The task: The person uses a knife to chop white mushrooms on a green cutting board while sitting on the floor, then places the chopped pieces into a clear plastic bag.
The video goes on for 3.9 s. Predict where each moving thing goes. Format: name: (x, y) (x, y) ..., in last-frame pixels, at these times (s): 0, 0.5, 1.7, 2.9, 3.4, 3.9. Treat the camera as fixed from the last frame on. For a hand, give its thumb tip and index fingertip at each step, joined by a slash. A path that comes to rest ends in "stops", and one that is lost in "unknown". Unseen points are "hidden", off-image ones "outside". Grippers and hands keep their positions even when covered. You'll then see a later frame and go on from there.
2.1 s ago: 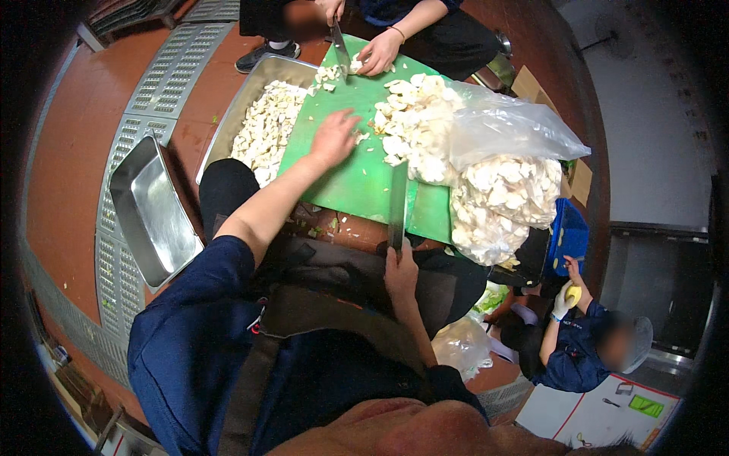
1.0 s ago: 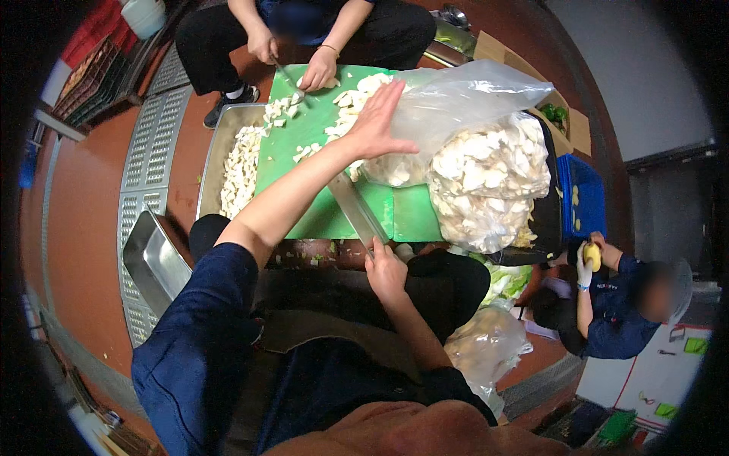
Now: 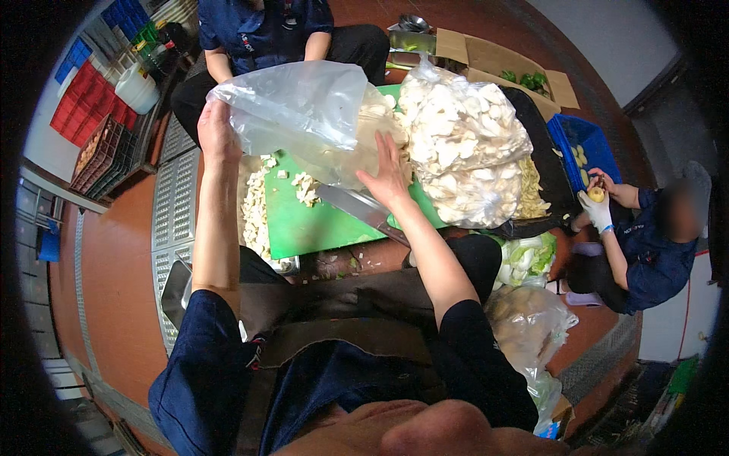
clear plastic bag: (313, 114) (340, 151) (326, 242) (257, 262) (217, 265) (203, 240)
loose heap of white mushroom slices: (362, 135) (365, 160) (362, 138) stops
left hand: (222, 95)/(233, 87) (252, 134)/(257, 105) (252, 206)/(254, 195) (190, 221)/(185, 212) (154, 228)/(150, 224) (145, 236)/(143, 226)
right hand: (359, 175)/(381, 131) (417, 126)/(409, 114) (401, 217)/(402, 207) (310, 294)/(311, 275) (247, 292)/(256, 272) (227, 216)/(232, 211)

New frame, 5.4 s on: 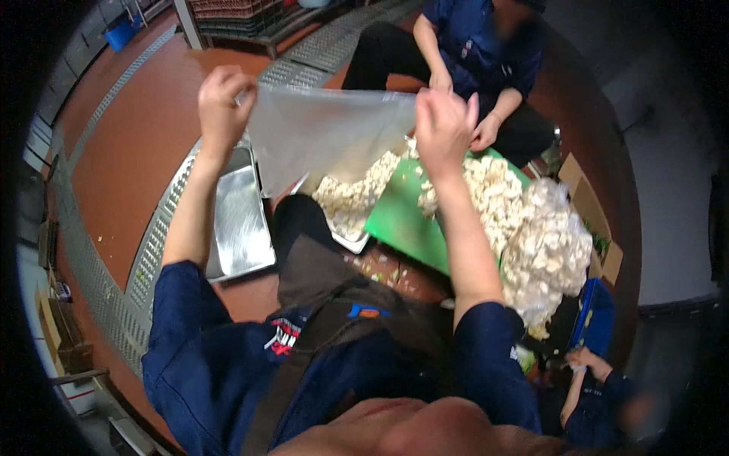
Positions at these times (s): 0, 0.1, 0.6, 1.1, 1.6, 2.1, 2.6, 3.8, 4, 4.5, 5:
clear plastic bag: (321, 131) (328, 128) (378, 156) (369, 174) (457, 276) (530, 347) (491, 350) hidden hidden hidden hidden
left hand: (255, 93)/(257, 87) (254, 72)/(257, 64) (295, 48)/(298, 40) (289, 71)/(292, 69) (508, 219)/(514, 220) (572, 324)/(567, 331) (469, 228)/(466, 230) (373, 238)/(374, 231) (375, 238)/(378, 230) (386, 244)/(392, 238) (395, 231)/(399, 219)
right hand: (419, 111)/(419, 107) (448, 102)/(446, 98) (464, 133)/(464, 129) (440, 176)/(441, 172) (422, 318)/(478, 261) (485, 338)/(529, 329) (496, 396)/(497, 394) (487, 293)/(483, 299) (495, 293)/(491, 298) (493, 323)/(486, 324) (479, 299)/(484, 291)

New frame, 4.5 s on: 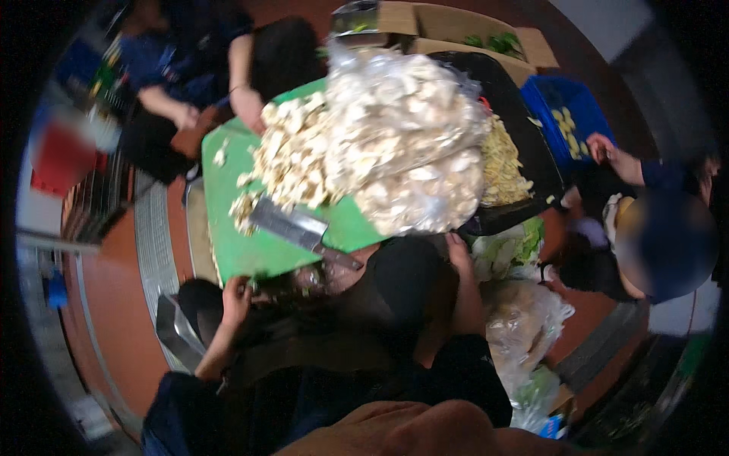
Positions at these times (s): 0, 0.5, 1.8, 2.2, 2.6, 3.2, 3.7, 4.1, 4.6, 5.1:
steel cleaver: (301, 229) (296, 230) (297, 218) (300, 219) (291, 241) (286, 256) (283, 260) (294, 227) (284, 238) (268, 244)
white mushroom piece: hidden hidden hidden (251, 193) (260, 251) (259, 246) (259, 246) (254, 242) hidden hidden
small bunch of mushroom pieces: hidden (243, 213) (223, 223) (197, 249) (197, 249) (197, 249) (197, 249) (197, 249) (201, 260) (200, 265)
left hand: (246, 287)/(246, 278) (247, 268)/(240, 256) (255, 211)/(251, 204) (251, 200)/(251, 194) (256, 259)/(255, 255) (253, 253)/(250, 251) (255, 253)/(251, 253) (256, 245)/(240, 231) (244, 239)/(235, 232) (245, 247)/(239, 240)
right hand: (446, 231)/(445, 235) (344, 269)/(344, 255) (311, 264)/(316, 246) (315, 271)/(318, 252) (306, 286)/(311, 272) (305, 290)/(310, 281) (299, 294)/(306, 288) (304, 272)/(311, 260) (296, 276)/(302, 263) (282, 286)/(288, 272)

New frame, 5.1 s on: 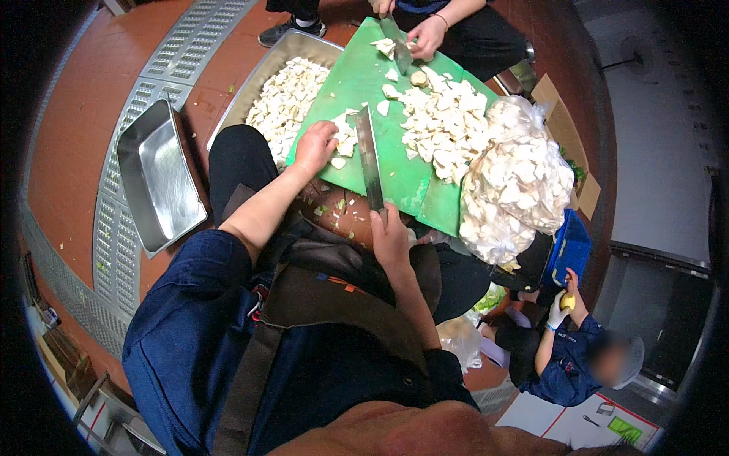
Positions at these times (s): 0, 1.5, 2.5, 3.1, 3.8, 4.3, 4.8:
steel cleaver: (370, 162) (398, 172) (383, 169) (354, 168) (348, 160) (447, 216) (409, 199)
white mushroom piece: hidden (383, 108) (348, 140) (341, 143) hidden hidden hidden
left hand: (335, 140)/(335, 130) (373, 109)/(382, 88) (336, 148)/(338, 136) (338, 145)/(335, 142) (322, 120)/(325, 109) (398, 133)/(413, 106) (404, 146)/(414, 128)
right hand: (375, 213)/(382, 204) (391, 214)/(400, 208) (382, 219)/(389, 211) (362, 213)/(369, 209) (347, 205)/(356, 197) (415, 251)/(424, 244) (387, 227)/(402, 217)

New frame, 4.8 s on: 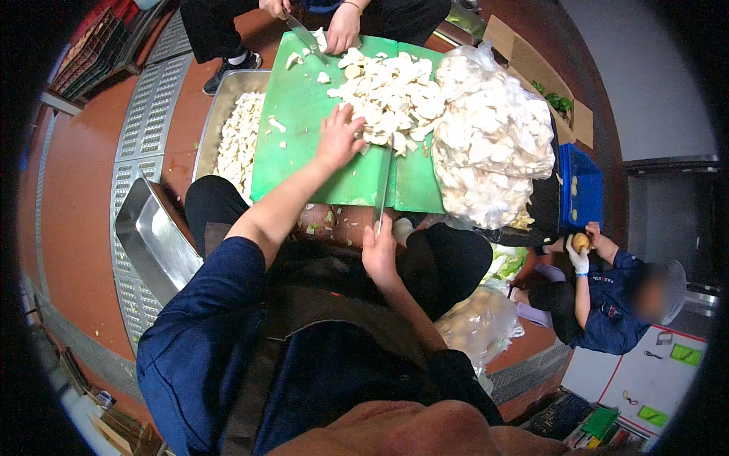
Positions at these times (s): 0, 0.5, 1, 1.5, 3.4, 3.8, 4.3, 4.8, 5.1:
steel cleaver: (382, 192) (368, 192) (380, 190) (370, 187) (318, 187) (313, 181) (308, 172) (307, 182) (303, 173)
large white mushroom slice: hidden hidden (348, 126) (313, 149) (298, 166) stops
left hand: (361, 142)/(364, 120) (345, 138)/(345, 120) (349, 133)/(348, 123) (297, 151)/(294, 152) (294, 174)/(286, 166) (290, 173)/(289, 164) (289, 172)/(284, 161) stops
right hand: (368, 227)/(381, 212) (366, 236)/(375, 220) (374, 244)/(384, 231) (370, 243)/(378, 225) (339, 227)/(350, 221) (333, 221)/(343, 214) (327, 211)/(337, 203) (325, 221)/(335, 216) (321, 215)/(331, 208)

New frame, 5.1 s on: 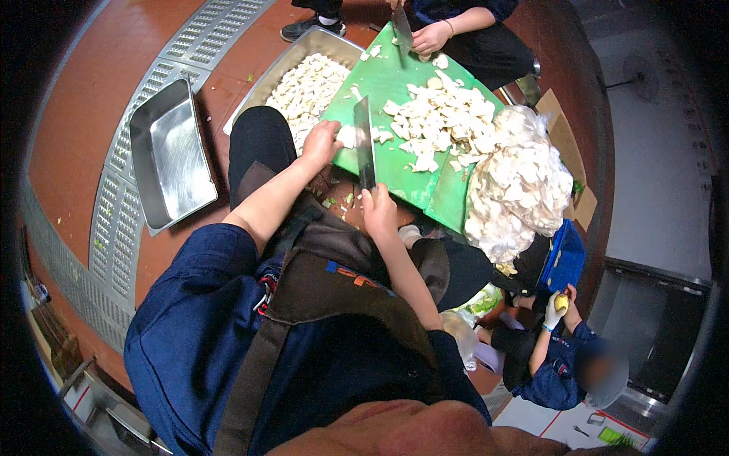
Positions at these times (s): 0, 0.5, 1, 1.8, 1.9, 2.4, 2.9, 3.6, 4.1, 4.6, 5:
steel cleaver: (364, 147) (351, 152) (389, 171) (372, 158) (371, 156) (399, 166) (361, 139) (405, 180) (381, 175) (387, 174) (367, 158)
large white mushroom slice: (347, 137) (354, 136) (363, 134) (364, 136) (364, 136) (375, 139) (352, 114) hidden hidden hidden hidden
white mushroom piece: hidden hidden hidden hidden hidden hidden hidden (391, 135) (364, 147) (370, 144) hidden
left hand: (339, 142)/(336, 131) (338, 142)/(334, 136) (358, 144)/(351, 126) (349, 141)/(345, 128) (349, 140)/(345, 129) (366, 156)/(366, 121) (349, 124)/(349, 101) (385, 135)/(394, 126) (360, 150)/(361, 140) (367, 153)/(368, 135) (333, 104)/(330, 93)
right hand: (365, 191)/(374, 188) (356, 195)/(365, 193) (387, 215)/(395, 211) (387, 199)/(397, 194) (384, 196)/(394, 191) (393, 210)/(402, 204) (355, 180)/(365, 174) (395, 221)/(402, 216) (380, 225)/(389, 217) (382, 221)/(393, 214) (369, 205)/(377, 200)

